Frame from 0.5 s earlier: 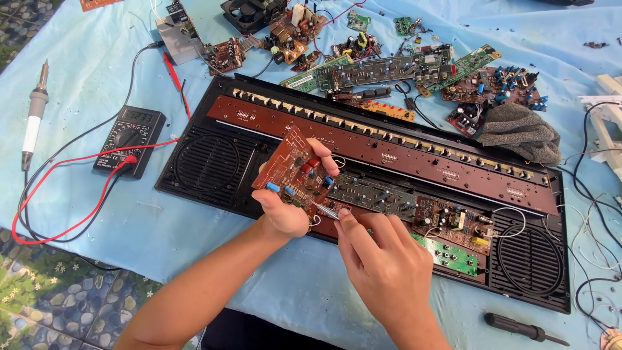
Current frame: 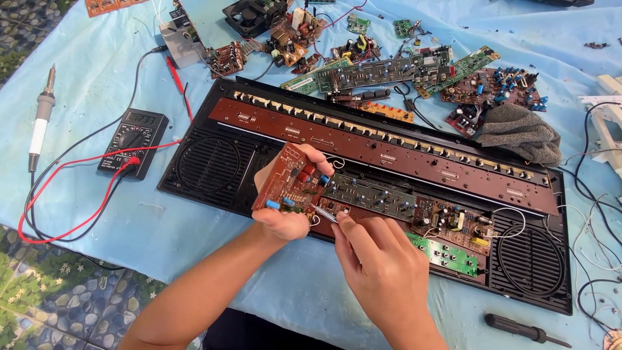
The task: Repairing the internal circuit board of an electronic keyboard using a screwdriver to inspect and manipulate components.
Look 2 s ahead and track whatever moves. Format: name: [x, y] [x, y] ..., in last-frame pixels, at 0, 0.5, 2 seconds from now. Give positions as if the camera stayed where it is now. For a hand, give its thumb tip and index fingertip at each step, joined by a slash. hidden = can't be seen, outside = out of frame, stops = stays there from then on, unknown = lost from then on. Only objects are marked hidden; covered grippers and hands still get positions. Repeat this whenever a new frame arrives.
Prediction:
small brown circuit board with blue components: [291, 182] [282, 187] [263, 22]
slim silver screwdriver: [327, 215] [323, 215] [399, 202]
left hand: [254, 225]/[321, 161] [234, 232]/[309, 167] outside/[290, 38]
right hand: [343, 226]/[343, 218] [341, 227]/[343, 221] [405, 220]/[404, 204]

